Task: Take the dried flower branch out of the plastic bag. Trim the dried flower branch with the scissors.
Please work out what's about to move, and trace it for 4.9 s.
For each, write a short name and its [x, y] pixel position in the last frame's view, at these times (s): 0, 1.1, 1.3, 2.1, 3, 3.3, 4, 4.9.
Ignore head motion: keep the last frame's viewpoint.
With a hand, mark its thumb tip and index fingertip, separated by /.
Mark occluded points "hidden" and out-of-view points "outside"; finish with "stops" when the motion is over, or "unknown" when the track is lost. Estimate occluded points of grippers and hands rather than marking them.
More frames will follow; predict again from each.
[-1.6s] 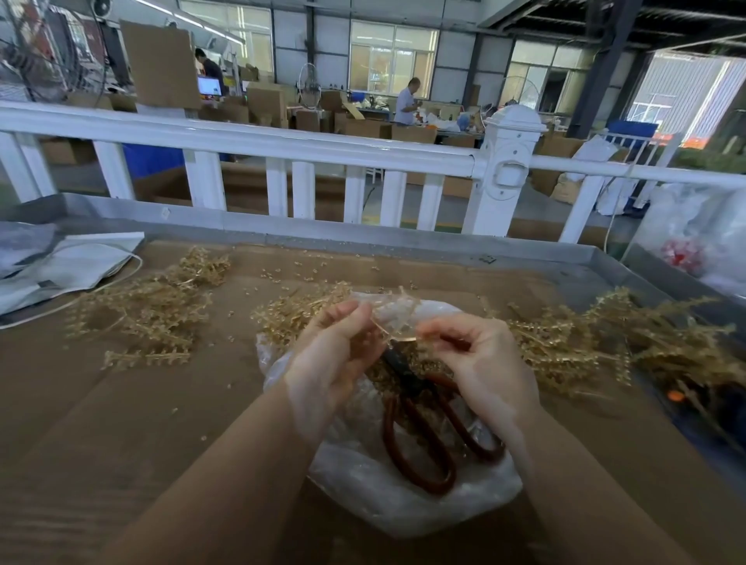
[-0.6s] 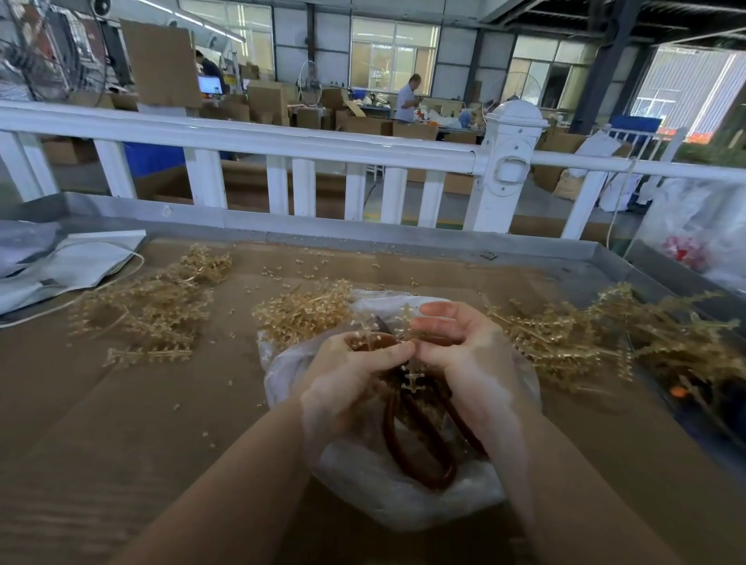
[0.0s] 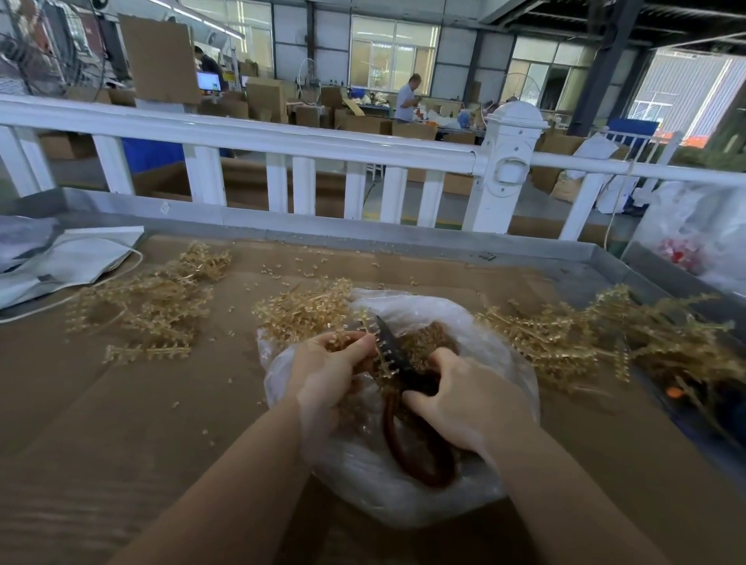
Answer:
red-handled scissors: [416, 387] [432, 368] [427, 373] [427, 376] [428, 384] [425, 383] [421, 385] [419, 377]
golden dried flower branch: [373, 341] [365, 317] [355, 314] [357, 320] [367, 336] [369, 338] [376, 342] [382, 347]
left hand: [375, 338]/[373, 339] [363, 312]/[357, 311] [359, 309]/[353, 310] [360, 318]/[355, 318] [371, 329]/[367, 324] [373, 334]/[371, 325] [376, 334]/[372, 328] [388, 349]/[389, 344]
right hand: [399, 383]/[426, 358] [396, 368]/[413, 356] [384, 376]/[409, 364] [384, 372]/[409, 372] [388, 385]/[423, 379] [383, 383]/[420, 380] [384, 375]/[413, 373] [383, 361]/[410, 364]

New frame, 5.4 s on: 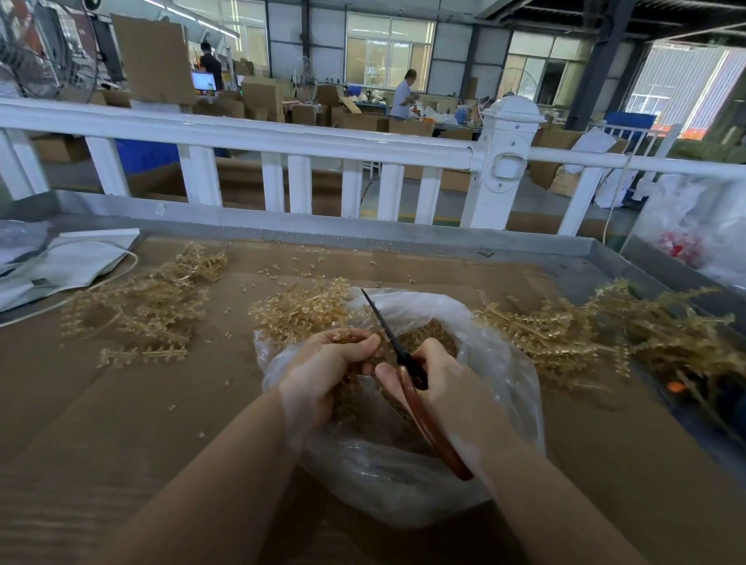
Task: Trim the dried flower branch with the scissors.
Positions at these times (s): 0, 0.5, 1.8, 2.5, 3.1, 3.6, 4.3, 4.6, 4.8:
red-handled scissors: [414, 376] [407, 377] [417, 369] [405, 370] [405, 364] [422, 358] [442, 352] [431, 363] [429, 365]
left hand: [382, 348]/[384, 343] [377, 351]/[379, 349] [379, 356]/[380, 349] [375, 350]/[374, 343] [376, 359]/[376, 351] [375, 350]/[373, 346] [366, 375]/[367, 345] [358, 368]/[358, 343] [378, 369]/[361, 343]
right hand: [378, 358]/[407, 366] [372, 363]/[401, 367] [379, 351]/[408, 357] [363, 356]/[393, 359] [367, 341]/[391, 359] [385, 349]/[408, 342] [424, 350]/[436, 342] [409, 362]/[421, 347] [406, 370]/[417, 352]

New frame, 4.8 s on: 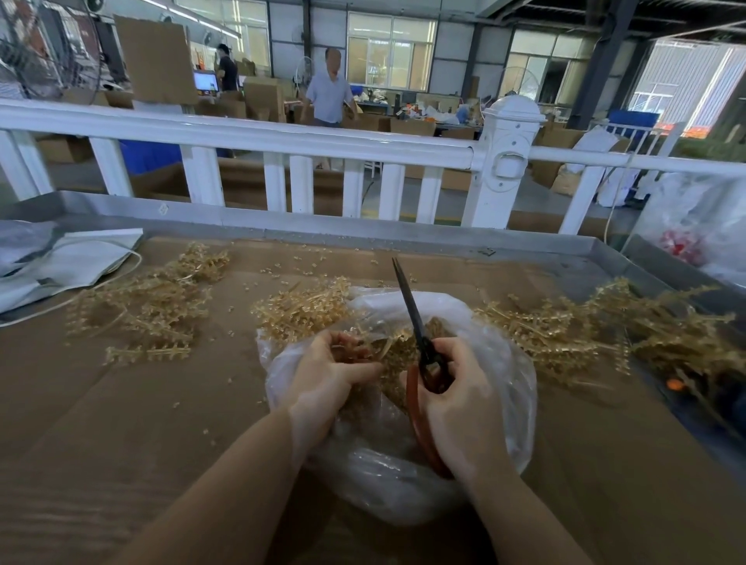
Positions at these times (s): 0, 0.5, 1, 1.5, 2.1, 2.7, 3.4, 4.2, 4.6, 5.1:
red-handled scissors: [429, 363] [429, 372] [414, 376] [407, 378] [414, 380] [415, 372] [413, 381] [453, 385] [462, 361] [418, 378]
golden dried flower branch: [384, 347] [357, 317] [327, 282] [338, 290] [349, 292] [367, 303] [359, 318] [357, 322] [367, 324] [366, 341]
left hand: [379, 367]/[362, 342] [361, 336]/[353, 327] [345, 309]/[327, 297] [357, 327]/[343, 310] [361, 332]/[348, 314] [373, 345]/[369, 330] [371, 363]/[370, 342] [358, 355]/[346, 332] [371, 344]/[355, 330] [360, 330]/[366, 334]
right hand: [406, 368]/[417, 350] [399, 374]/[415, 358] [376, 377]/[400, 369] [370, 375]/[397, 372] [374, 376]/[404, 376] [379, 362]/[403, 369] [371, 378]/[405, 377] [423, 380]/[437, 378] [429, 353]/[443, 346] [381, 370]/[404, 376]

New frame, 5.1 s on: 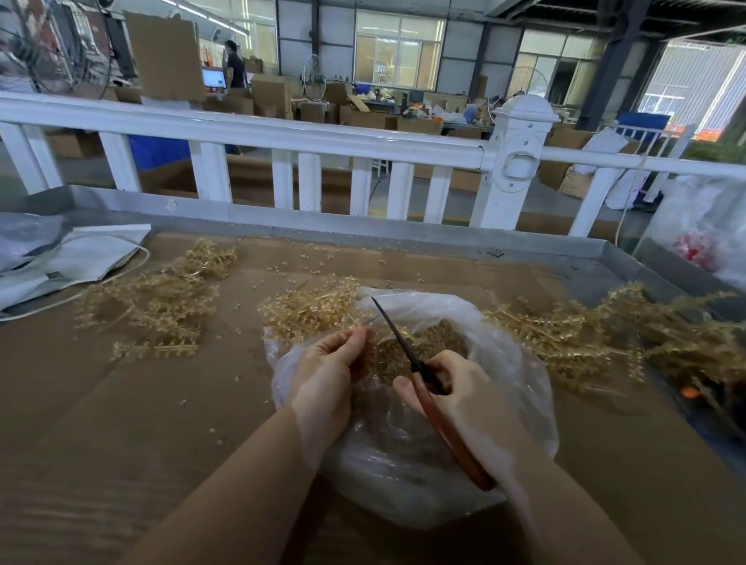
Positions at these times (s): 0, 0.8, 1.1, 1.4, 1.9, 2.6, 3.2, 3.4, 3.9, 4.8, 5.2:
red-handled scissors: [428, 381] [422, 392] [422, 391] [420, 392] [406, 393] [407, 390] [413, 384] [416, 386] [423, 373] [427, 367] [440, 357]
golden dried flower branch: [374, 341] [362, 346] [363, 347] [368, 349] [370, 337] [369, 335] [385, 349] [386, 349] [386, 340] stops
left hand: [369, 330]/[374, 334] [361, 334]/[359, 332] [363, 333]/[363, 333] [365, 337]/[366, 337] [366, 340]/[374, 336] [367, 341]/[371, 337] [382, 351]/[384, 348] [383, 351]/[385, 348] [379, 340]/[380, 344] [380, 359]/[375, 339] [372, 317]/[372, 311]
right hand: [390, 372]/[414, 378] [385, 388]/[416, 392] [383, 395]/[419, 388] [381, 397]/[415, 389] [368, 392]/[406, 385] [369, 386]/[405, 385] [375, 378]/[417, 386] [376, 377]/[415, 384] [387, 367]/[419, 365] [405, 366]/[423, 351] [408, 349]/[428, 331]

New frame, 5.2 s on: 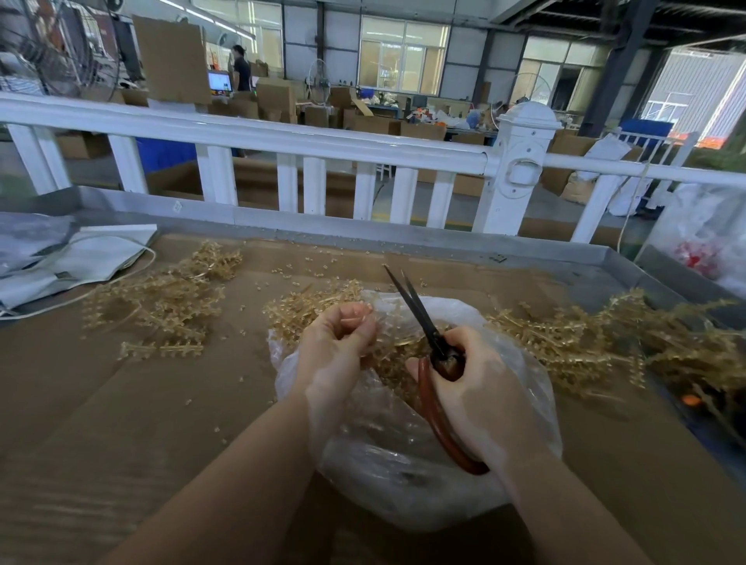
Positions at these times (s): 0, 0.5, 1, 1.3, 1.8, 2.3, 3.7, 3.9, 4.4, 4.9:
red-handled scissors: [442, 361] [442, 363] [438, 367] [436, 369] [432, 378] [424, 389] [427, 390] [428, 392] [426, 394] [422, 389]
golden dried flower branch: [392, 339] [384, 324] [377, 346] [386, 328] [376, 302] [362, 292] [363, 301] [365, 301] [369, 302] [373, 305]
left hand: [375, 321]/[374, 314] [370, 314]/[364, 310] [362, 332]/[369, 326] [381, 347]/[382, 335] [366, 329]/[360, 301] [356, 329]/[346, 298] [365, 340]/[355, 293] [366, 344]/[356, 296] [371, 352]/[365, 304] [371, 356]/[369, 310]
right hand: [410, 353]/[430, 335] [413, 352]/[429, 342] [400, 357]/[420, 351] [399, 358]/[418, 355] [397, 370]/[415, 369] [385, 391]/[413, 387] [387, 389]/[416, 389] [385, 392]/[421, 395] [384, 405]/[426, 400] [380, 391]/[414, 383]

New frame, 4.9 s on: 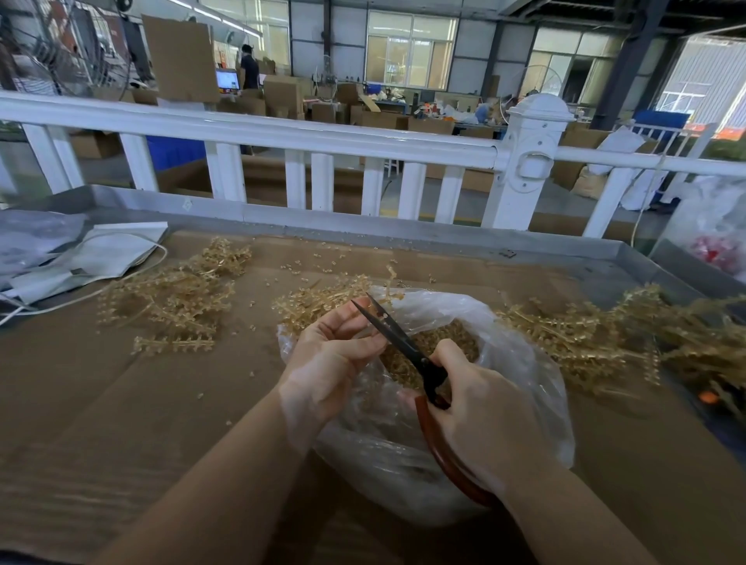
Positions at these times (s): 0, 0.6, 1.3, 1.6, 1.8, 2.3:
golden dried flower branch: [384, 301] [390, 304] [395, 310] [392, 316] [390, 319] [385, 323]
left hand: [382, 351]/[379, 306] [390, 353]/[387, 311] [393, 366]/[388, 321] [393, 367]/[381, 325] [397, 368]/[383, 334] [391, 374]/[396, 368]
right hand: [391, 386]/[425, 379] [393, 386]/[437, 389] [390, 383]/[429, 380] [402, 384]/[428, 372] [415, 385]/[428, 363] [422, 405]/[424, 346]

